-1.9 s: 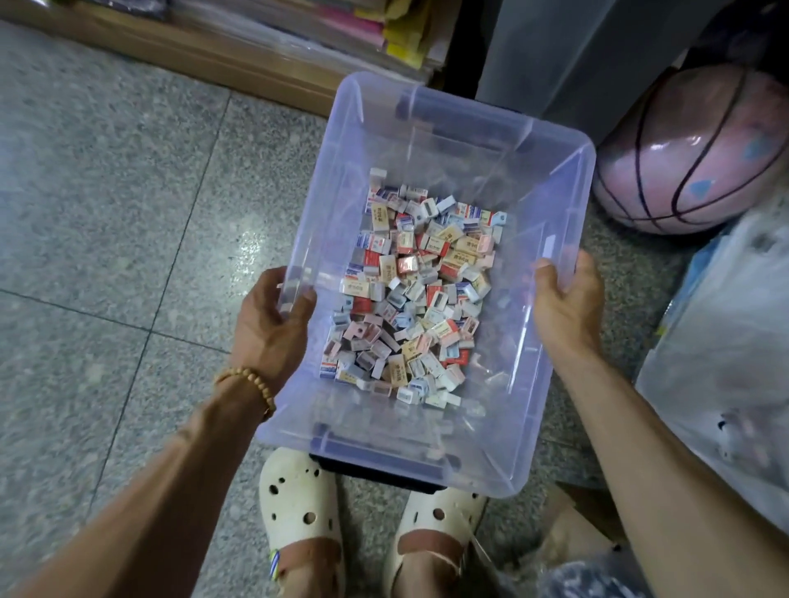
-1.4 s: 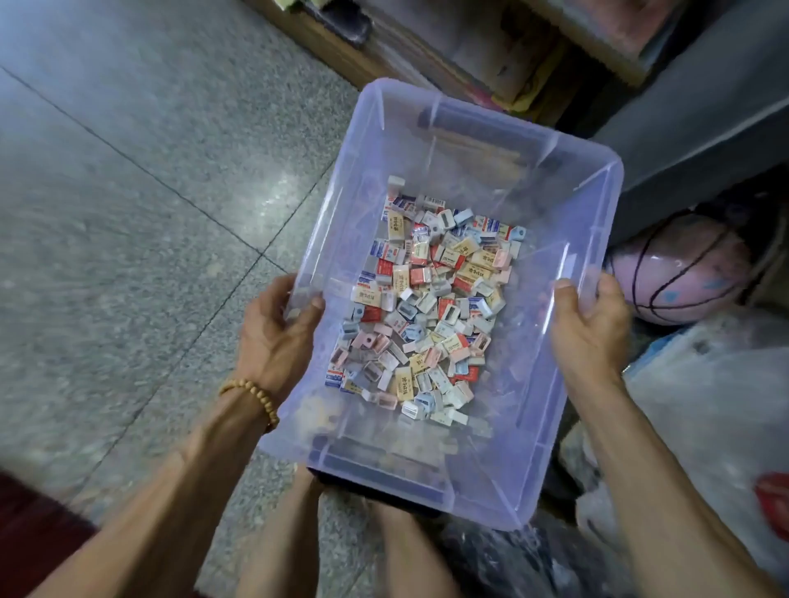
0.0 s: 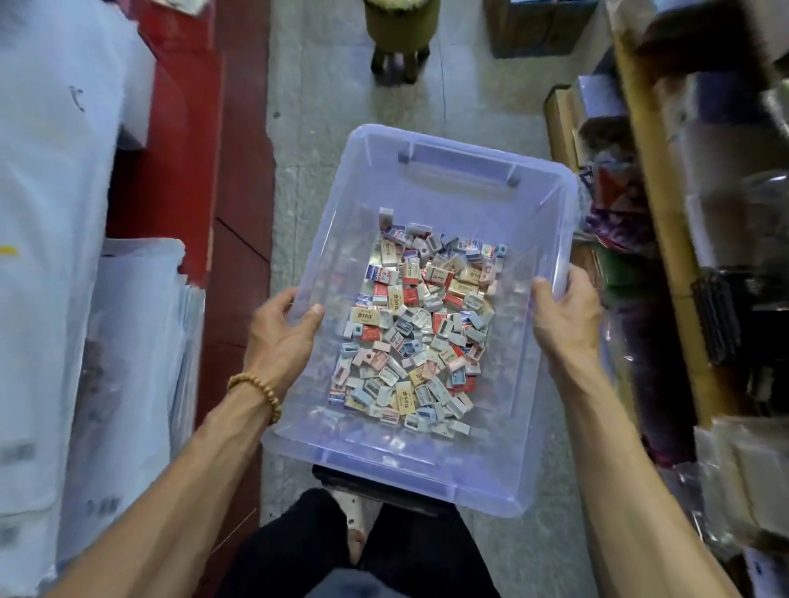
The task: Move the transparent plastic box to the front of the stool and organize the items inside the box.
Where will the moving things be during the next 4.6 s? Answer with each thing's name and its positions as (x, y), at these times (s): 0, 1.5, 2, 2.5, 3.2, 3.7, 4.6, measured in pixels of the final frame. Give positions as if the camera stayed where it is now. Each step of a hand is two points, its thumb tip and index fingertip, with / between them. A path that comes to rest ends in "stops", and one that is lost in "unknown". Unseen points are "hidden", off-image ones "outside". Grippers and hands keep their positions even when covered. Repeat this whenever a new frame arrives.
transparent purple plastic box: (419, 321) outside outside outside outside outside outside
left hand: (320, 301)/(322, 292) outside outside outside outside outside outside
right hand: (538, 274)/(548, 267) outside outside outside outside outside outside

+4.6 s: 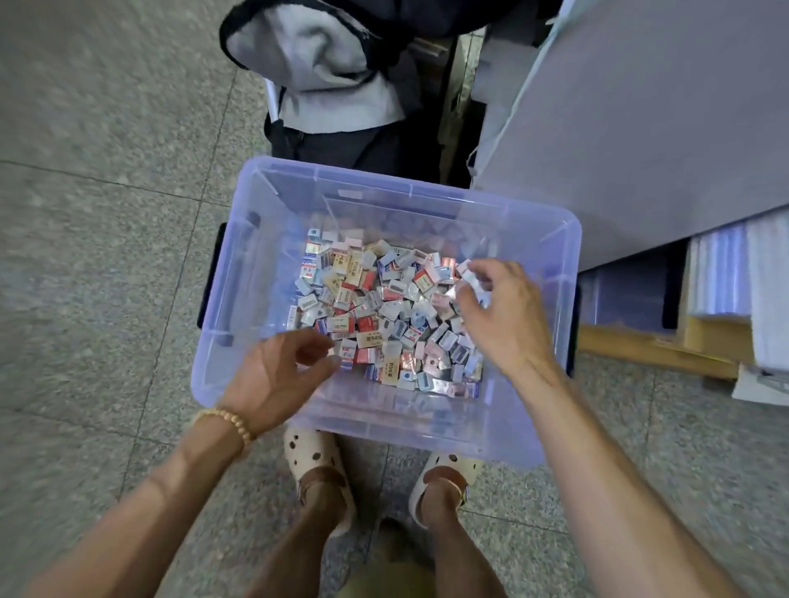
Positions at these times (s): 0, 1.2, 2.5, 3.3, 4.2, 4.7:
left hand: (343, 357)/(337, 348) (341, 314)/(347, 286) (359, 294)/(351, 273) (358, 298)/(360, 281) (336, 367)/(334, 336) (372, 306)/(391, 262)
right hand: (459, 282)/(464, 262) (422, 321)/(418, 303) (404, 312)/(414, 302) (412, 314)/(417, 285) (424, 347)/(435, 340) (393, 312)/(390, 298)

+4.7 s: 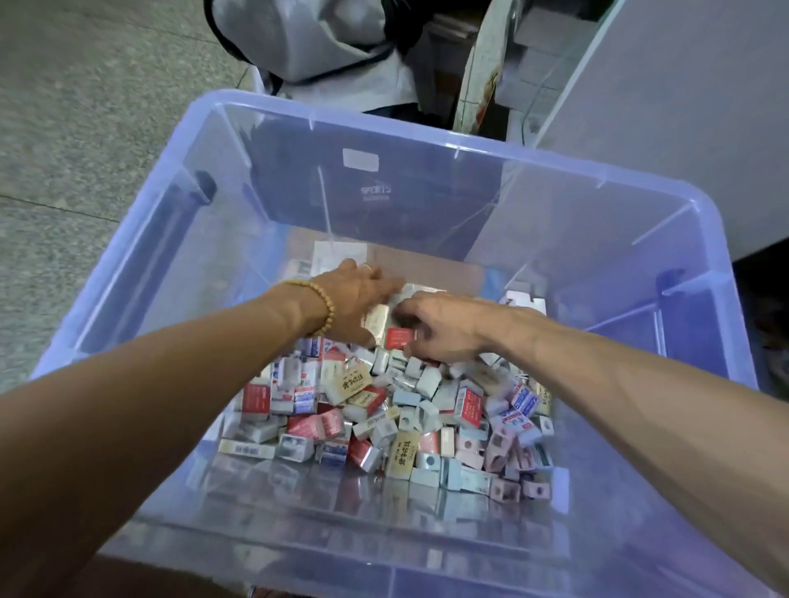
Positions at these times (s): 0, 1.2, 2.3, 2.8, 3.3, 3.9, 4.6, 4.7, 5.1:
tan eraser: hidden hidden (408, 308) (350, 296) stops
tan eraser: hidden hidden (391, 353) (385, 349) (396, 305) (362, 292) stops
blue, white and red eraser: hidden hidden hidden hidden hidden (457, 329) (399, 300) (400, 298) (405, 311)
left hand: (374, 340)/(400, 284) (295, 373)/(284, 347) (345, 319)/(341, 288) (325, 320)/(331, 314) (316, 344)/(343, 333) (333, 317)/(326, 302) (339, 298)/(336, 290) (341, 300)/(339, 290) (356, 296)/(359, 289)
right hand: (405, 348)/(399, 330) (407, 353)/(356, 317) (384, 319)/(402, 324) (394, 357)/(391, 350) (408, 307)/(411, 313) (367, 369)/(361, 338) (403, 310)/(400, 299) (410, 303)/(401, 290) (415, 284)/(409, 283)

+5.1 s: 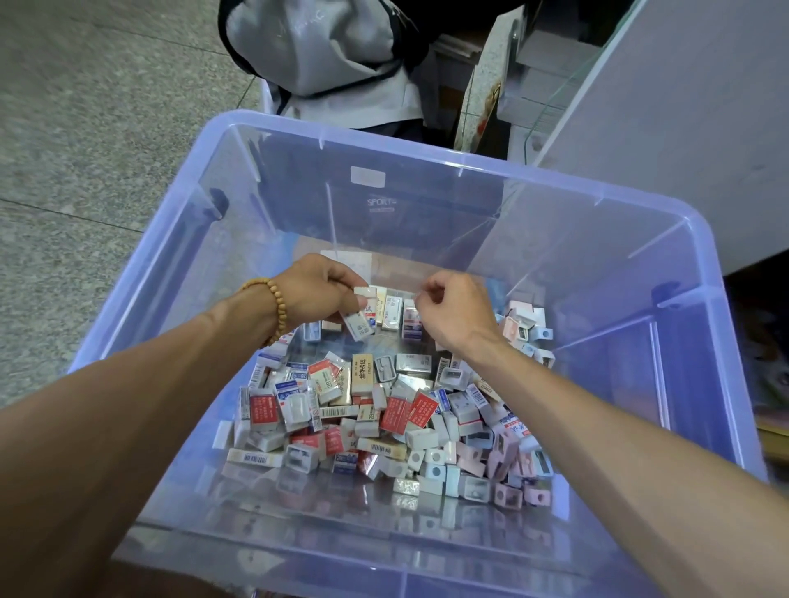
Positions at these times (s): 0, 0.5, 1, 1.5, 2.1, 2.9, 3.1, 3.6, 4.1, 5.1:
tan eraser: (348, 310) (348, 310) (348, 310) (348, 310) (348, 310) (297, 274) (298, 274) (297, 286) stops
white wrapped eraser: (392, 312) (392, 312) (392, 312) (392, 312) (392, 312) (356, 299) stops
blue, white and red eraser: (412, 321) (370, 302) stops
blue, white and red eraser: hidden hidden (415, 327) (404, 317) (391, 305) stops
white wrapped eraser: hidden (437, 311) (414, 307) (430, 308) (426, 308) (405, 307) stops
blue, white and red eraser: hidden hidden hidden hidden hidden hidden (440, 334) (436, 317) (423, 315) (424, 315)
white wrapped eraser: hidden hidden hidden hidden (384, 367) (384, 367) (384, 367) (395, 364) (407, 362) (403, 346)
left hand: (362, 304)/(365, 298) (346, 323)/(348, 290) (343, 303)/(352, 292) (392, 334)/(408, 306) (330, 325)/(310, 312) (366, 314)/(355, 277) (372, 312)/(355, 277) (405, 366)/(406, 353) (398, 366)/(398, 355) (394, 355)/(393, 347)
right hand: (420, 294)/(414, 292) (432, 327)/(437, 324) (419, 325)/(415, 323) (441, 319)/(437, 319) (424, 328)/(431, 322) (406, 329)/(411, 304) (446, 344)/(434, 328) (442, 320)/(443, 319) (431, 320)/(438, 333) (460, 310)/(456, 312)

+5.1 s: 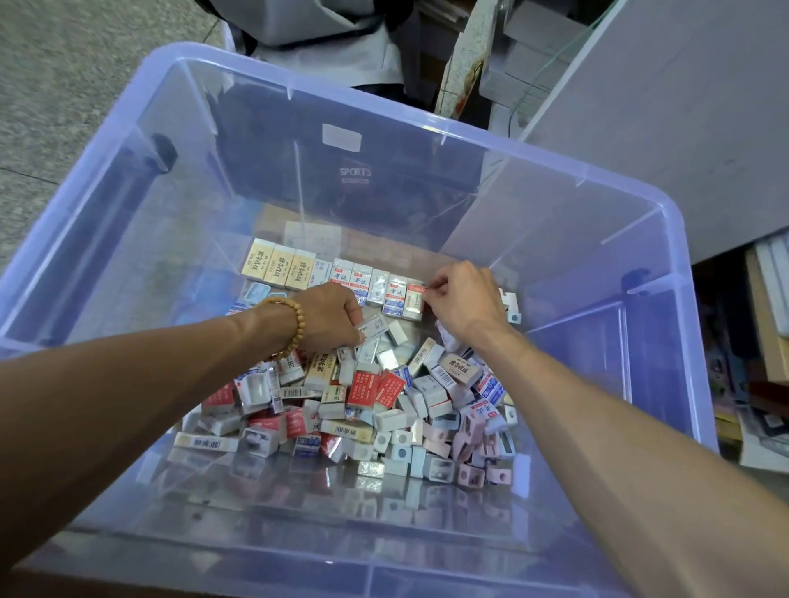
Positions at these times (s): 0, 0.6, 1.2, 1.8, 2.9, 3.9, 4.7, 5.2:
white wrapped eraser: (372, 327) (379, 342) (382, 354) (304, 329) (261, 296) (292, 288) (364, 278) (338, 272)
white wrapped eraser: hidden (399, 333) (417, 341) (391, 343) (304, 248) (276, 266) stops
white wrapped eraser: hidden hidden hidden hidden (230, 303) (269, 298) (307, 262) (320, 271)
left hand: (363, 336)/(362, 327) (365, 346)/(377, 336) (368, 366)/(380, 356) (289, 351)/(294, 344) (252, 312)/(249, 308) (296, 322)/(284, 294) (281, 276)/(293, 251) (304, 292)/(306, 250)
right hand: (432, 292)/(427, 294) (440, 313)/(432, 302) (416, 358)/(419, 339) (392, 375)/(404, 361) (288, 272)/(298, 281) (293, 294)/(300, 291) (359, 303)/(365, 274) (327, 290)/(341, 279)

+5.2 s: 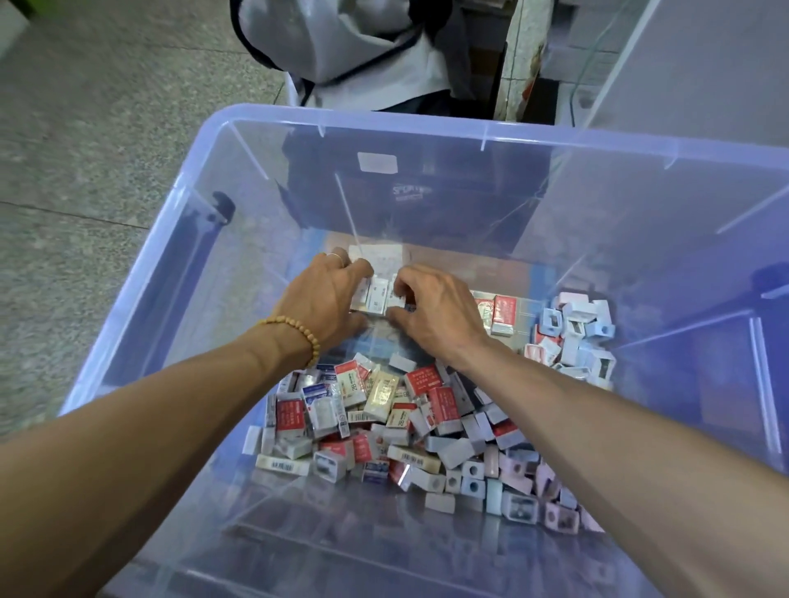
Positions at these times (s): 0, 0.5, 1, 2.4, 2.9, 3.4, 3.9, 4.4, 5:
white wrapped eraser: (396, 293) (392, 287) (379, 290) (372, 292) stops
white wrapped eraser: (377, 295) (374, 286) (364, 289) (352, 290) stops
red sleeved eraser: (444, 407) (444, 407) (444, 407) (433, 416) (458, 361) (417, 294) (401, 293) stops
tan eraser: (381, 396) (381, 396) (381, 396) (390, 394) (397, 376) (372, 338) (384, 354) (444, 358) (388, 341)
small white eraser: hidden hidden hidden hidden hidden hidden (459, 338) (492, 334) (442, 304)
left hand: (367, 315)/(366, 273) (353, 290)/(357, 271) (369, 304)/(372, 272) (391, 431)/(413, 375) (406, 408)/(421, 361) (398, 363)/(382, 346) (408, 362)/(383, 365) (462, 368)/(429, 362) (400, 366)/(367, 354)
right hand: (388, 311)/(400, 300) (391, 300)/(399, 299) (396, 304)/(388, 285) (430, 443)/(430, 414) (448, 371)/(458, 360) (415, 303)/(424, 302) (450, 311)/(440, 321) (474, 332)/(476, 318) (438, 305)/(444, 299)

